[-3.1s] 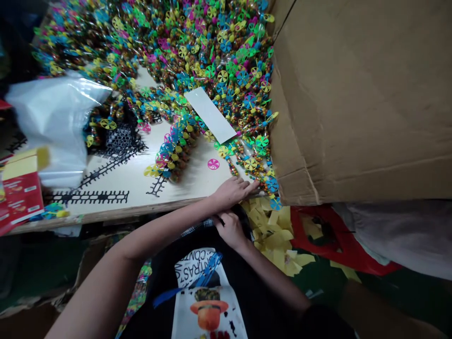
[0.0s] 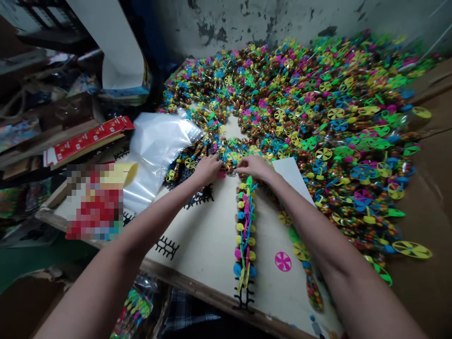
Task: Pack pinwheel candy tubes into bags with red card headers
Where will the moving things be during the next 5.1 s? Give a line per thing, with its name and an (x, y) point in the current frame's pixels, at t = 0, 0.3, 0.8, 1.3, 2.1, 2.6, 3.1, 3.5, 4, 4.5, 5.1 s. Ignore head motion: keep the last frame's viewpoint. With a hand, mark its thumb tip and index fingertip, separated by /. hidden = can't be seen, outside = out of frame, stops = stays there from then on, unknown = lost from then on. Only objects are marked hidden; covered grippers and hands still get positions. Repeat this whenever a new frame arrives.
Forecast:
rack of pinwheel candy tubes: (245, 235) (245, 235) (245, 235) (245, 235) (245, 238) (245, 238) (248, 240) (248, 240) (248, 240) (246, 242) (249, 245)
green-capped pinwheel candy tube: hidden hidden (217, 235) (230, 286) (229, 286) (237, 287) (240, 285) stops
blue-capped pinwheel candy tube: hidden hidden (268, 260) (258, 289) (255, 293) (253, 294) (254, 288) (254, 288) (254, 288) hidden hidden
yellow-capped pinwheel candy tube: hidden hidden hidden hidden hidden hidden hidden hidden (212, 220) (237, 297) (240, 295)
blue-capped pinwheel candy tube: hidden hidden hidden hidden hidden hidden hidden hidden (297, 249) (262, 303) (258, 305)
left hand: (218, 169)/(221, 166) (220, 157)/(222, 158) (223, 240)/(226, 232) (234, 291)/(233, 281) (232, 288)/(234, 279) (237, 292)/(238, 284) (221, 202)/(224, 202) (235, 162)/(230, 156) (221, 233)/(218, 228) (235, 301)/(235, 302) (237, 300)/(238, 304)
right hand: (236, 170)/(239, 169) (242, 162)/(242, 162) (263, 266)/(265, 255) (252, 294)/(252, 281) (253, 296)/(252, 285) (255, 298)/(246, 286) (269, 196)/(257, 193) (248, 176)/(250, 176) (289, 259)/(293, 246) (257, 314)/(257, 297) (254, 312)/(254, 307)

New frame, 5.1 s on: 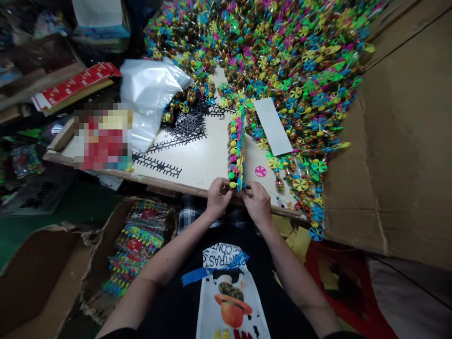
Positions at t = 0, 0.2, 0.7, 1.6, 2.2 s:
right hand: (241, 187)/(241, 189) (239, 188)/(241, 190) (245, 187)/(245, 187) (243, 190)/(243, 188) (263, 174)/(260, 170)

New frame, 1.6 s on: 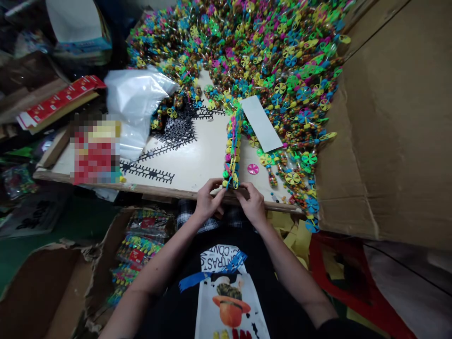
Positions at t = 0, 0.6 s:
right hand: (236, 190)/(236, 187) (254, 171)/(251, 168)

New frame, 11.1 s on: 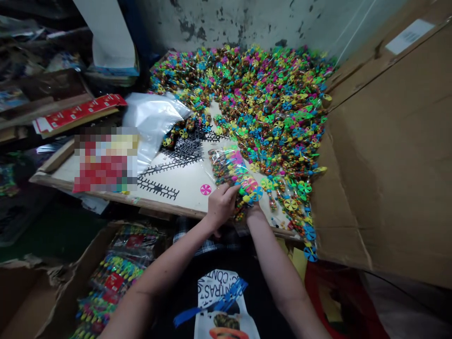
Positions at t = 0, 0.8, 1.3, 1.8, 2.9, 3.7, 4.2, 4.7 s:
white rectangular card: hidden hidden hidden hidden (293, 190) (270, 167) stops
clear plastic bag: (232, 172) (231, 171) (232, 173) (229, 172) (228, 177) (223, 183) (226, 194) (226, 202)
left hand: (235, 190)/(239, 186) (250, 206)/(250, 206) (226, 208)/(217, 195) (223, 211)/(220, 193) (212, 197)/(216, 197) (206, 226)/(212, 242) (210, 243)/(205, 251) (191, 237)/(191, 231)

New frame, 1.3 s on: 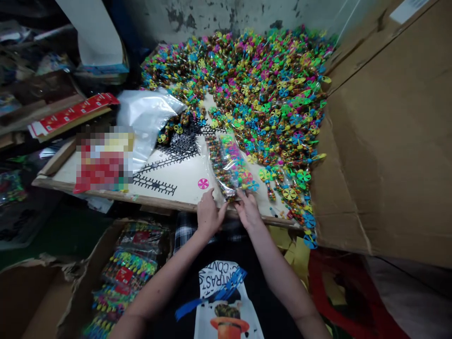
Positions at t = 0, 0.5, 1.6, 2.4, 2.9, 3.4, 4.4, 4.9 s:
rack of pinwheel candy tubes: (230, 166) (225, 163) (222, 169) (222, 169) (222, 169) (222, 169) (223, 189) (224, 189)
white rectangular card: hidden hidden (291, 179) (268, 158) stops
clear plastic bag: (227, 166) (225, 165) (223, 170) (217, 176) (221, 187) (222, 196) (221, 194) (222, 191)
left hand: (223, 201)/(213, 188) (220, 204)/(217, 186) (209, 191)/(213, 191) (203, 218)/(210, 234) (208, 235)/(204, 243) (189, 230)/(189, 224) (191, 219)/(193, 230) (194, 215)/(191, 220)
right hand: (237, 189)/(240, 185) (230, 183)/(235, 181) (303, 210)/(310, 198) (211, 226)/(211, 226) (212, 251)/(213, 255) unknown

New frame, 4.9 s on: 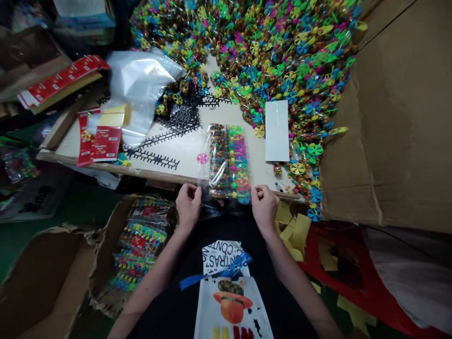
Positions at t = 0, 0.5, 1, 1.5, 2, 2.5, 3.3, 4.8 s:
rack of pinwheel candy tubes: (229, 162) (227, 155) (228, 162) (217, 146) (200, 146) (229, 167) (224, 159) (224, 159)
clear plastic bag: (227, 164) (227, 154) (227, 161) (214, 143) (193, 141) (226, 166) (224, 159) (224, 159)
red header card: (107, 143) (107, 143) (107, 143) (107, 143) (107, 143) (107, 143) (102, 138) (222, 199)
left hand: (198, 187)/(195, 192) (236, 202)/(231, 175) (234, 199)/(231, 176) (194, 181)/(198, 175) (157, 166)/(164, 163) (200, 137)/(201, 140) (100, 127)/(89, 127) (221, 187)/(226, 190)
right hand: (253, 186)/(252, 192) (235, 183)/(236, 167) (237, 162)/(241, 172) (248, 123)/(252, 110) (247, 108)/(247, 116) (257, 147)/(261, 153) (258, 145)/(260, 145) (226, 187)/(223, 181)

